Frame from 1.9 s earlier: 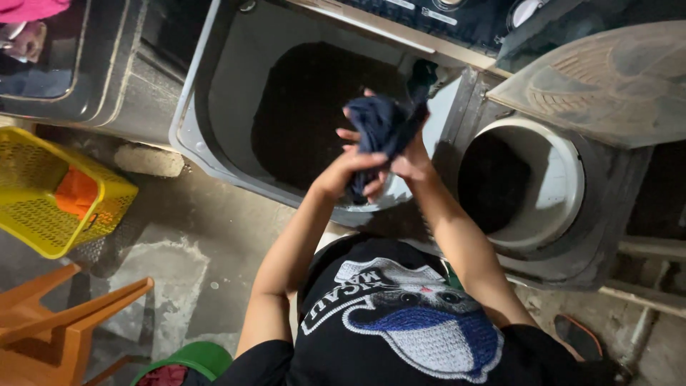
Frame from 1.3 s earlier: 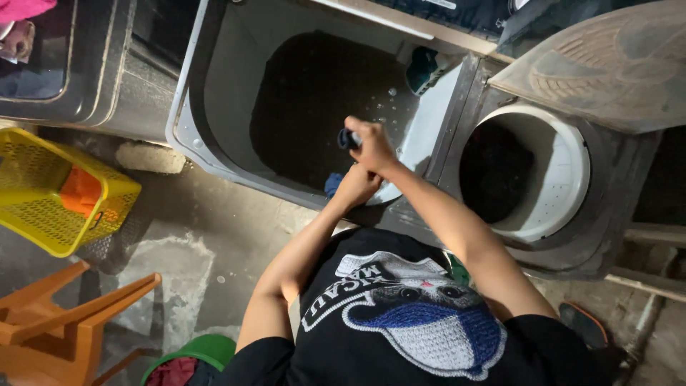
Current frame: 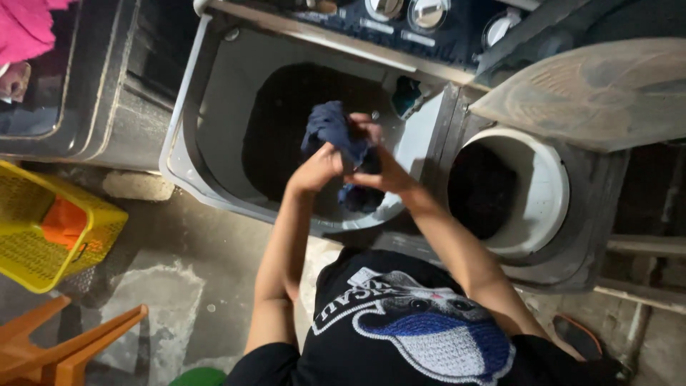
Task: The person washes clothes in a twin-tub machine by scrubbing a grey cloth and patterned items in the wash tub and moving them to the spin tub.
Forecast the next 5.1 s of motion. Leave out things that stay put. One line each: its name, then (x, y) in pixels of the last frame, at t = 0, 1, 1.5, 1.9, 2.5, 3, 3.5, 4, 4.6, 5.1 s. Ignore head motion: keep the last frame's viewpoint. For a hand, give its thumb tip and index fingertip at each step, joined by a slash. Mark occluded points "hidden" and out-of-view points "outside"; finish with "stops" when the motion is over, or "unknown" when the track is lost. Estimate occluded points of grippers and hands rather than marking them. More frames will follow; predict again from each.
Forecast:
navy blue cloth: (341, 142) (331, 116) (326, 134) (326, 138) (328, 140) (334, 135) (385, 144) (385, 161) (363, 142) (359, 167)
left hand: (346, 160)/(365, 132) (369, 149)/(359, 136) (356, 138)/(362, 152) (333, 148)/(352, 144) (334, 144)/(349, 133) (327, 128)/(336, 91) (350, 195)/(340, 104) (401, 185)/(404, 152) (384, 147)/(374, 133) (384, 173)/(371, 145)
right hand: (351, 181)/(354, 152) (368, 173)/(372, 112) (349, 177)/(349, 157) (353, 203)/(348, 176) (362, 162)/(364, 158) (357, 181)/(365, 116) (390, 174)/(396, 128) (373, 165)/(366, 121) (341, 121)/(354, 109) (345, 155)/(330, 119)

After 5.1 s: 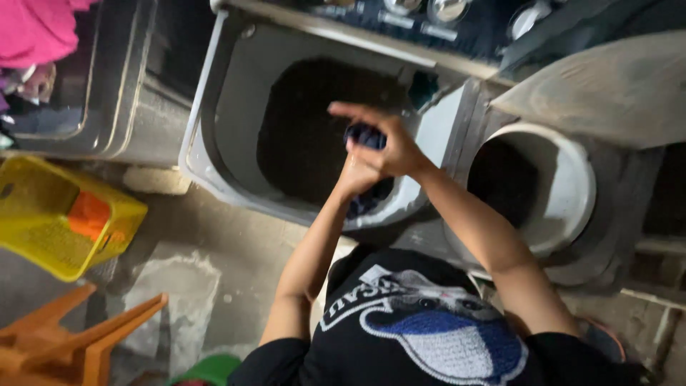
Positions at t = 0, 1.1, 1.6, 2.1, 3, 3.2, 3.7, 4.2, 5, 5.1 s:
navy blue cloth: (367, 159) (350, 137) (360, 124) (345, 88) (410, 79) (410, 82) (426, 95) (514, 173) (540, 208) (534, 206)
left hand: (392, 164)/(379, 134) (384, 130)/(367, 121) (393, 160)/(383, 122) (391, 160)/(385, 128) (388, 162)/(379, 142) (381, 163)/(378, 148) (373, 170)/(369, 135) (460, 202)/(468, 194) (583, 179)/(574, 166) (573, 169)/(560, 142)
right hand: (353, 147)/(338, 109) (357, 143)/(364, 119) (362, 169)/(370, 129) (350, 123)/(351, 105) (387, 94)/(394, 93) (387, 100)/(394, 97) (410, 110)/(429, 83) (494, 187)/(489, 183) (513, 237)/(541, 220) (543, 235)/(557, 217)

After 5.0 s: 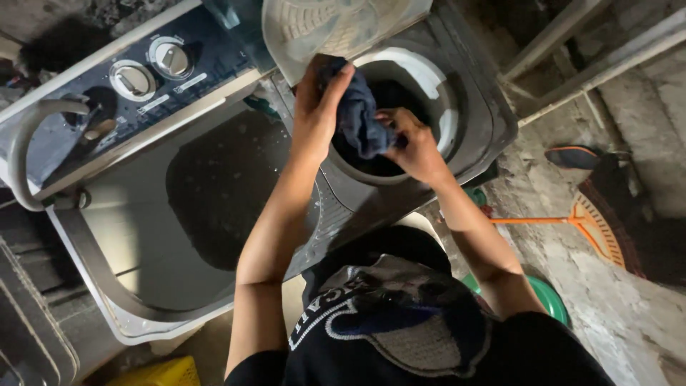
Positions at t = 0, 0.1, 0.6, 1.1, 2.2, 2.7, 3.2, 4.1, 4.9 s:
navy blue cloth: (359, 113) (360, 113) (386, 99) (399, 77) hidden hidden hidden hidden hidden
left hand: (344, 71)/(344, 63) (332, 69)/(322, 54) (355, 130)/(336, 65) (298, 76)/(289, 35) (340, 129)/(329, 102) (233, 179)/(225, 181) (255, 198)/(246, 203) (245, 196)/(240, 203) (246, 198)/(239, 204)
right hand: (375, 147)/(378, 117) (403, 125)/(394, 104) (440, 82)/(451, 77) (510, 82)/(534, 70) (415, 90)/(418, 74) (322, 110)/(316, 103) (252, 153)/(243, 140) (285, 129)/(292, 120) (239, 168)/(240, 160)

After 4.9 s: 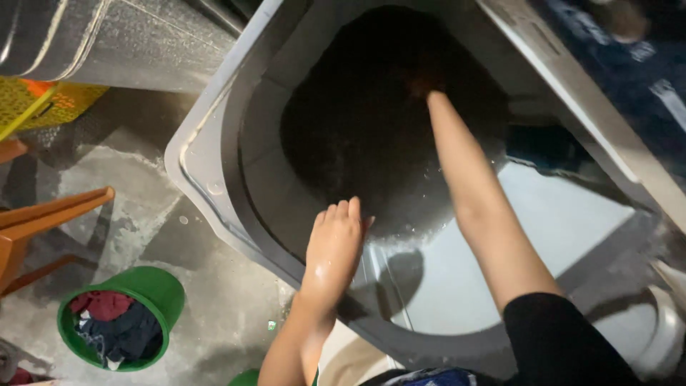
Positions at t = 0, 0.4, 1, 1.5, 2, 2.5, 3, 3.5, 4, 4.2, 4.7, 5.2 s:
white garment with yellow and teal stripes: hidden hidden hidden hidden hidden (424, 201) (543, 319) (493, 296) (493, 333) (519, 363) (610, 302) (475, 306)
left hand: (370, 219)/(355, 206) (367, 218)/(353, 204) (367, 223)/(351, 215) (365, 222)/(349, 216) (364, 218)/(346, 211) (370, 206)/(356, 191) (411, 277)/(437, 228) (371, 295)/(374, 271) (417, 359)/(414, 284) outside (481, 308)/(510, 272) (478, 326)/(520, 290)
right hand: (373, 77)/(384, 68) (355, 127)/(366, 122) (405, 146)/(416, 146) (382, 169)/(392, 167) (372, 182)/(381, 180) (437, 227)/(450, 186) outside (672, 381)/(664, 372) outside outside outside (446, 380)/(570, 361)

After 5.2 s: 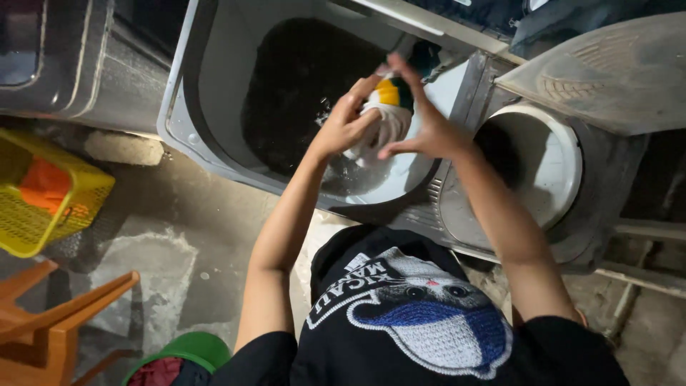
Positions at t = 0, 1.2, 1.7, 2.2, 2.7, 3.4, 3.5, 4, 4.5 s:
white garment with yellow and teal stripes: (383, 116) (328, 101) (343, 96) (336, 99) (515, 140) stops
left hand: (379, 113)/(385, 77) (349, 115)/(339, 96) (365, 127)/(350, 96) (358, 135)/(356, 110) (482, 136)/(505, 97) (454, 135)/(462, 82) (429, 125)/(425, 83) (321, 127)/(316, 121) (303, 126)/(300, 113)
right hand: (384, 160)/(398, 63) (351, 165)/(375, 66) (334, 141)/(358, 89) (355, 149)/(369, 89) (628, 170)/(657, 165) (624, 159)/(648, 139) (595, 146)/(610, 127) (399, 66)/(392, 58) (377, 135)/(389, 119)

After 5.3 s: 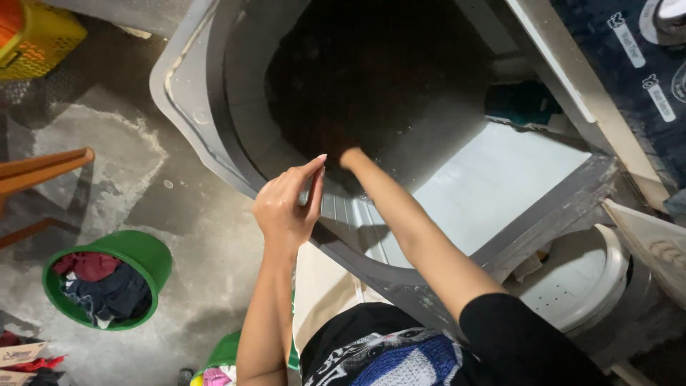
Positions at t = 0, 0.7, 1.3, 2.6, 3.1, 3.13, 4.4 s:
right hand: (319, 144)/(313, 128) (462, 86)/(459, 85) (413, 80)/(422, 68) (386, 156)/(380, 157) (426, 91)/(439, 88) (418, 102)/(429, 100) (382, 122)/(390, 120)

